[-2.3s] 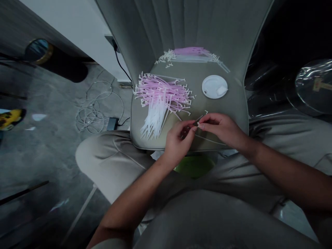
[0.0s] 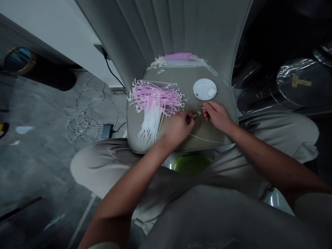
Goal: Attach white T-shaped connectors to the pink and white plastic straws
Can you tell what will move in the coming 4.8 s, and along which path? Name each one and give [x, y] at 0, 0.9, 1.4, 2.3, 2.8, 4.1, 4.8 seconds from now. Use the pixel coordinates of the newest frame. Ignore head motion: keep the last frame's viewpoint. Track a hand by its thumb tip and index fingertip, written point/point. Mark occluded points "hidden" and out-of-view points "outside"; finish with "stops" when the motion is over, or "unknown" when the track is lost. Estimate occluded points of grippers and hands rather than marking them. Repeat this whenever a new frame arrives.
right hand: [203, 104]/[204, 112] [198, 111]/[199, 118] [198, 112]/[199, 119] [197, 113]/[198, 120] stops

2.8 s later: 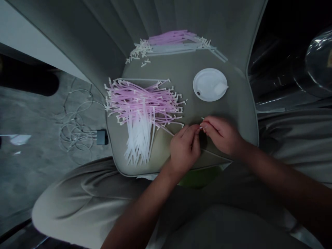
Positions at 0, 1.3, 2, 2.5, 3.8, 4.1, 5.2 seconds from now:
right hand: [201, 125]/[205, 133] [201, 125]/[206, 133] [201, 127]/[206, 135] [200, 129]/[204, 136] [201, 130]/[206, 139] [204, 125]/[210, 136] [202, 129]/[207, 140]

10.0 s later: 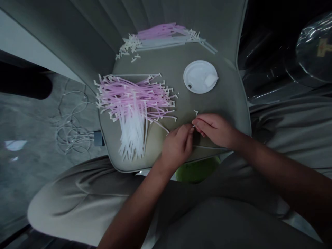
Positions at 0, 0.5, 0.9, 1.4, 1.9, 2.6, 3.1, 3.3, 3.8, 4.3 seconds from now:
small white plastic connector: [193, 126] [193, 127] [192, 127] [192, 128] [192, 126] [193, 125] [184, 122] [180, 125] [176, 126] [160, 130]
left hand: [192, 131]/[194, 130] [191, 132]/[193, 130] [191, 132]/[193, 131] [190, 132]/[194, 131] [191, 131]/[193, 132] [194, 130]/[193, 129] [184, 126]/[186, 124] [181, 128]/[183, 127] [172, 129]/[175, 121] [158, 135]/[162, 127]
right hand: [191, 122]/[200, 133] [191, 122]/[200, 133] [191, 122]/[199, 132] [190, 122]/[199, 132] [191, 122]/[199, 132] [192, 121]/[200, 131] [196, 117]/[202, 130] [194, 123]/[203, 132] [190, 128]/[192, 125] [191, 127]/[198, 125]

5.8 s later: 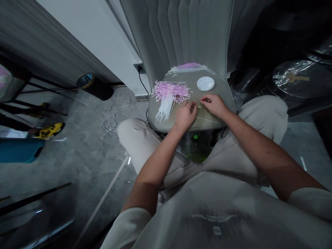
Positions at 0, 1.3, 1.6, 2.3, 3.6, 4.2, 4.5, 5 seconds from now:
small white plastic connector: [196, 104] [197, 103] [199, 104] [199, 103] [192, 97] stops
left hand: [196, 107]/[196, 105] [198, 103]/[199, 105] [198, 104]/[199, 105] [199, 104]/[200, 105] [192, 97]/[195, 99] stops
right hand: [202, 103]/[200, 101] [198, 100]/[199, 108] [199, 100]/[200, 108] [201, 97]/[203, 110] [191, 86]/[198, 97] [191, 92]/[197, 103] [192, 94]/[198, 103] [192, 95]/[196, 103]

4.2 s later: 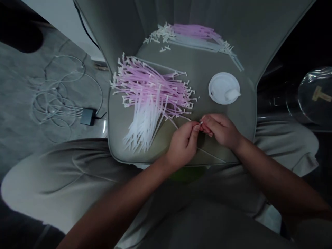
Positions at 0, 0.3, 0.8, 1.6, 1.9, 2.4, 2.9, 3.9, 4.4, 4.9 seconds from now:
small white plastic connector: [201, 124] [201, 125] [200, 124] [199, 126] [198, 126] [202, 129] [205, 132] [211, 130] [208, 129] [202, 130]
left hand: [199, 127]/[203, 131] [198, 128]/[203, 132] [198, 127]/[202, 132] [198, 129]/[202, 131] [198, 130]/[201, 132] [203, 133]/[203, 134] [206, 135]/[200, 138] [211, 135]/[208, 130] [206, 133]/[204, 132] [199, 133]/[201, 139]
right hand: [203, 115]/[208, 133] [202, 118]/[209, 134] [201, 119]/[206, 134] [198, 122]/[206, 134] [198, 123]/[208, 134] [204, 126]/[207, 135] [205, 129]/[210, 139] [214, 125]/[218, 137] [213, 125]/[217, 140] [210, 125]/[212, 141]

